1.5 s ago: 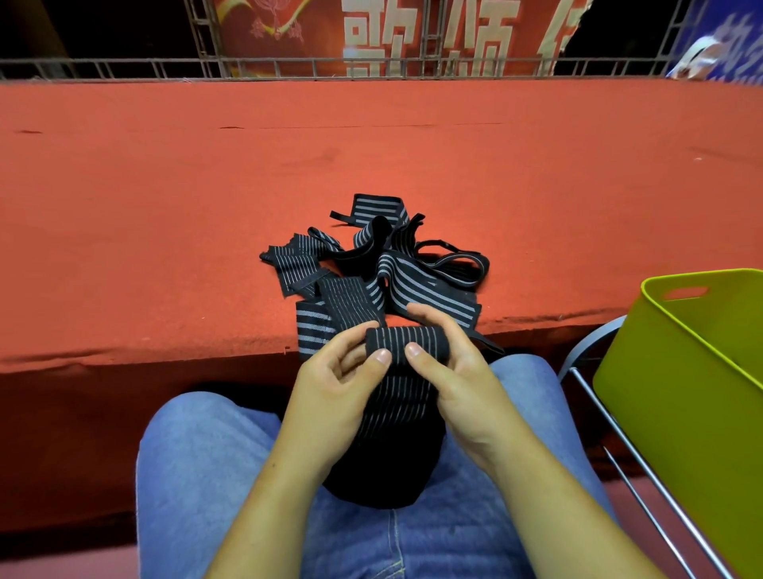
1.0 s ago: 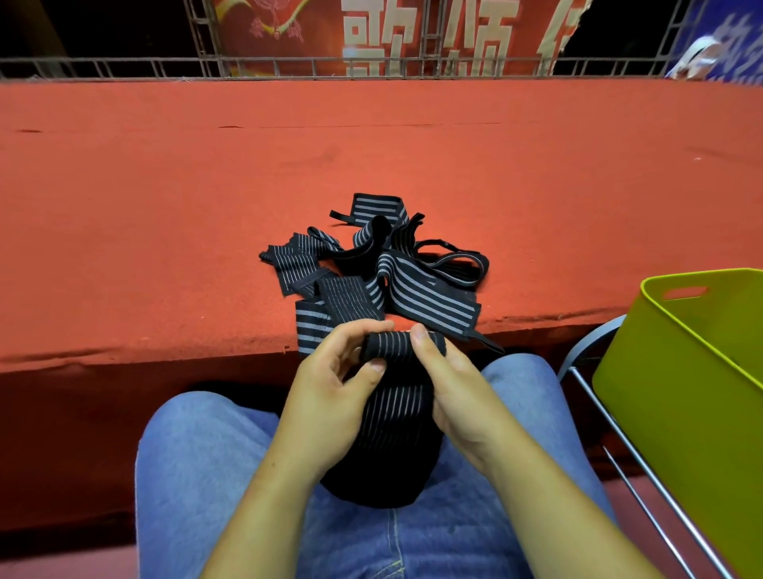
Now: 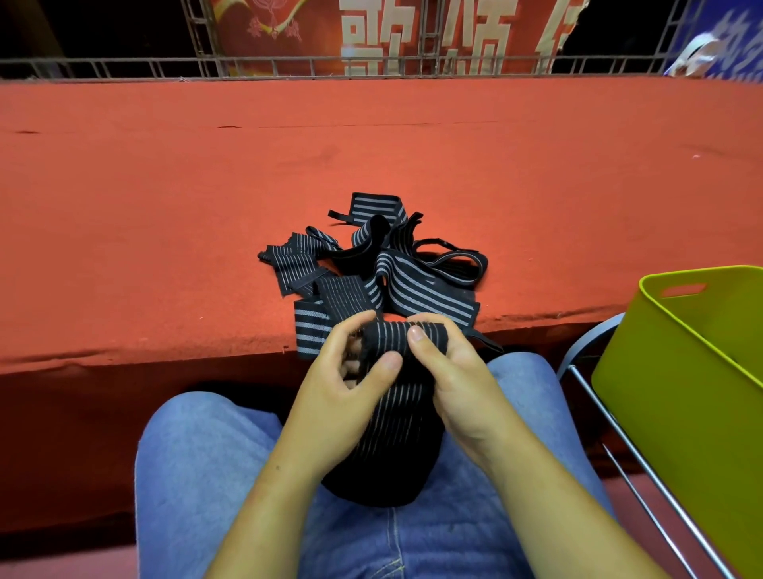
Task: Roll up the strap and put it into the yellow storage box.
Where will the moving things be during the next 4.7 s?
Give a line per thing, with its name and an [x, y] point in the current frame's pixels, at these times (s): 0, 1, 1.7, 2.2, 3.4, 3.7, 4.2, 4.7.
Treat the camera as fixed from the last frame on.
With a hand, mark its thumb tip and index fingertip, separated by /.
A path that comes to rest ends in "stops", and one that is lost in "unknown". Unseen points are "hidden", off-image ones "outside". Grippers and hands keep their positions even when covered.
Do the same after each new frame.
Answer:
left hand: [396, 356]/[382, 313] [369, 361]/[371, 308] [378, 326]/[380, 314] [377, 361]/[382, 323] [389, 376]/[369, 315] [409, 375]/[389, 329] [383, 335]/[402, 332] [380, 360]/[388, 321]
right hand: [408, 333]/[398, 326] [399, 347]/[389, 332] [404, 346]/[396, 326] [405, 334]/[393, 322] [408, 323]/[391, 322] [409, 325]/[396, 323] [406, 337]/[402, 327] [408, 332]/[397, 325]

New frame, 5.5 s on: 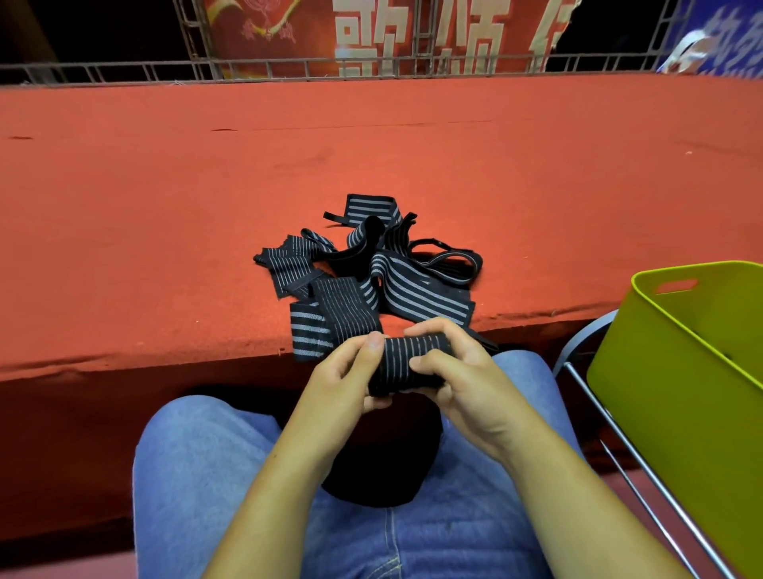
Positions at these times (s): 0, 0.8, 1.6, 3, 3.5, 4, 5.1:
black strap with thin white stripes: [403, 362] [511, 326] outside hidden hidden hidden hidden
left hand: [380, 336]/[401, 341] [489, 339]/[500, 300] [757, 329]/outside unknown
right hand: [408, 364]/[404, 339] [503, 344]/[490, 313] outside unknown

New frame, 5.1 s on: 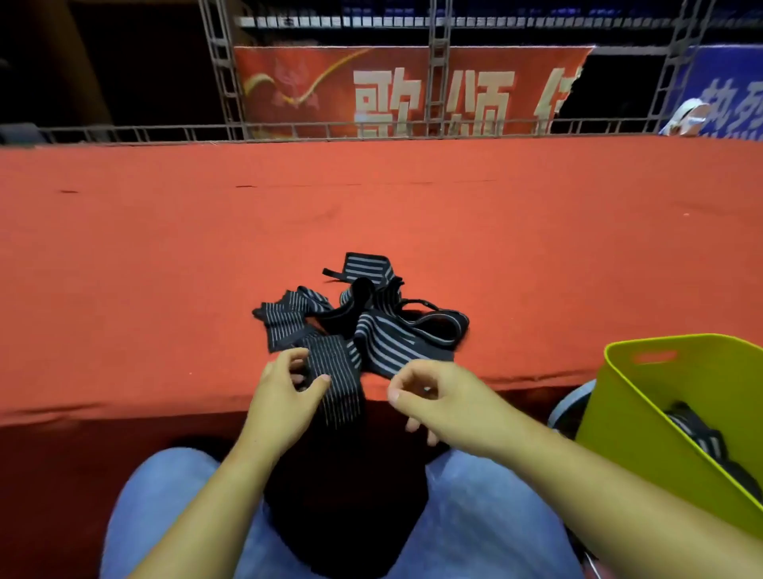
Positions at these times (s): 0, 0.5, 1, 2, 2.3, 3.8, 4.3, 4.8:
black strap with thin white stripes: [327, 361] [320, 366] [326, 378] [348, 395] [338, 402] [360, 358] [375, 424] [361, 456]
left hand: [326, 377]/[310, 353] [304, 390]/[283, 359] [275, 373]/[270, 348] [275, 342]/[272, 326] [267, 332]/[278, 317] [328, 353]/[341, 335] [346, 431]/[338, 385] [320, 431]/[330, 418]
right hand: [393, 393]/[394, 400] [337, 389]/[353, 366] [341, 387]/[330, 382] [344, 393]/[341, 392] [358, 411]/[357, 397] [318, 380]/[319, 364] [354, 436]/[342, 426] [346, 454]/[330, 464]

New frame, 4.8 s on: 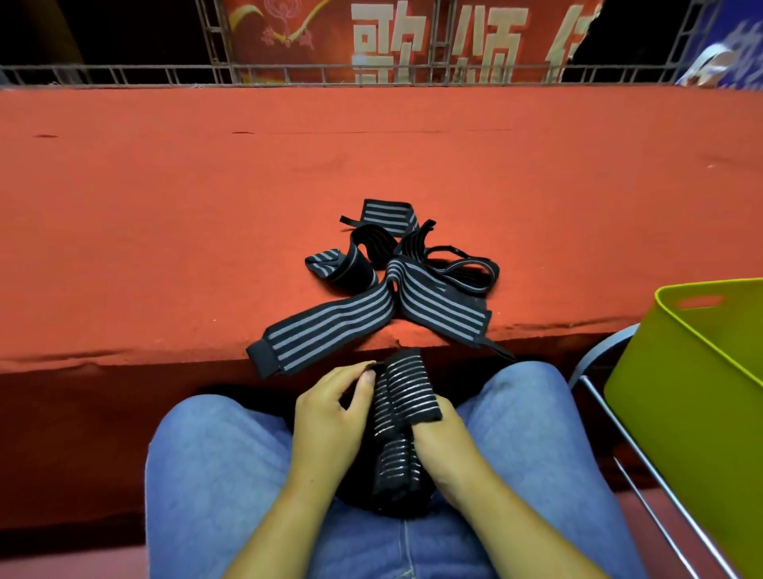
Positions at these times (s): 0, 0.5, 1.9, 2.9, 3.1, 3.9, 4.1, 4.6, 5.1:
black strap with thin white stripes: [403, 400] [393, 405] [405, 377] [401, 439] [404, 427] [414, 370] [407, 376] [406, 391] [395, 401]
left hand: [366, 375]/[376, 362] [319, 358]/[327, 377] [281, 337]/[289, 336] [340, 312]/[344, 306] [305, 298]/[308, 295] [348, 330]/[357, 329] [382, 353]/[382, 342] [388, 361]/[398, 362] [382, 361]/[393, 360]
right hand: [393, 398]/[379, 407] [417, 391]/[402, 388] [444, 369]/[436, 362] [401, 414]/[413, 414] [420, 399]/[435, 416] [446, 372]/[434, 355] [433, 375]/[423, 363] [460, 371]/[449, 359] [426, 397]/[406, 382]

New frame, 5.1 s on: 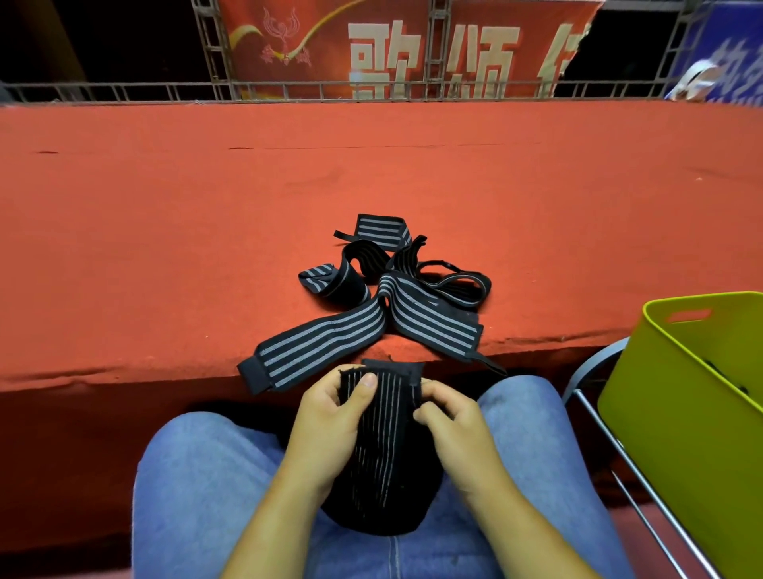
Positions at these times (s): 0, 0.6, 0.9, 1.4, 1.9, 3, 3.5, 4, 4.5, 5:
black strap with thin white stripes: [384, 418] [385, 414] [395, 418] [394, 410] [396, 408] [401, 405] [411, 399] [399, 395] [395, 400] [404, 395]
left hand: [371, 378]/[382, 376] [371, 380]/[381, 377] [390, 388]/[398, 383] [381, 384]/[385, 383] [386, 386]/[389, 387] [389, 393]/[393, 376] [391, 400]/[394, 382] [383, 397]/[385, 368] [376, 398]/[390, 375] [385, 398]/[385, 364]
right hand: [416, 413]/[395, 398] [417, 386]/[407, 387] [427, 380]/[417, 380] [414, 388]/[401, 383] [410, 385]/[402, 383] [416, 394]/[409, 389] [428, 388]/[416, 369] [419, 391]/[415, 376] [419, 378]/[405, 375] [419, 391]/[417, 361]

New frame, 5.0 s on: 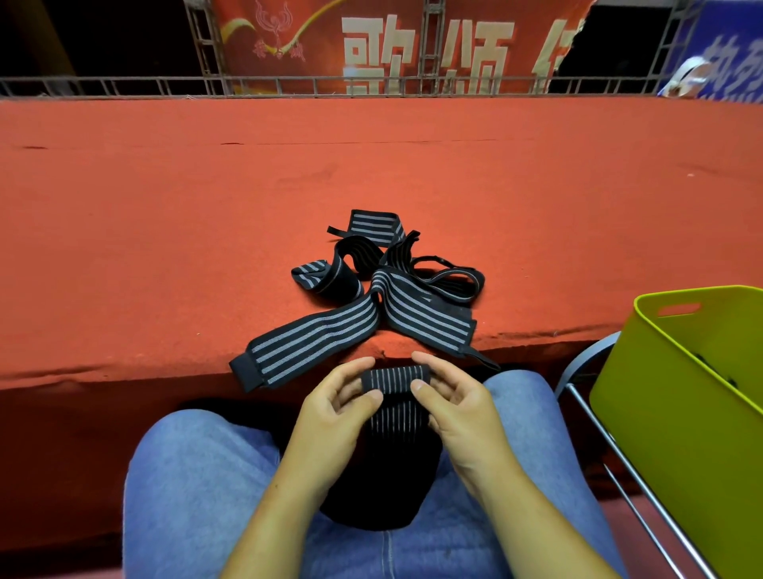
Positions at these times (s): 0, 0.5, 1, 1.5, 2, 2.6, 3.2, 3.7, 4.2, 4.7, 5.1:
black strap with thin white stripes: [396, 390] [387, 389] [392, 388] [386, 386] [391, 385] [392, 392] [396, 382] [394, 384] [397, 392] [408, 380] [402, 380]
left hand: [377, 394]/[377, 360] [374, 390]/[375, 366] [375, 400]/[378, 359] [375, 378]/[355, 337] [372, 392]/[377, 365] [375, 393]/[382, 364] [377, 390]/[373, 356] [373, 392]/[376, 358] [381, 405]/[392, 387] [389, 391]/[390, 363] [386, 395]/[382, 360]
right hand: [411, 386]/[410, 356] [406, 382]/[394, 391] [409, 380]/[392, 377] [394, 386]/[393, 356] [407, 388]/[399, 370] [401, 379]/[392, 375] [404, 382]/[407, 351] [403, 374]/[397, 362] [403, 370]/[384, 388] [415, 383]/[410, 360] [401, 387]/[409, 350]

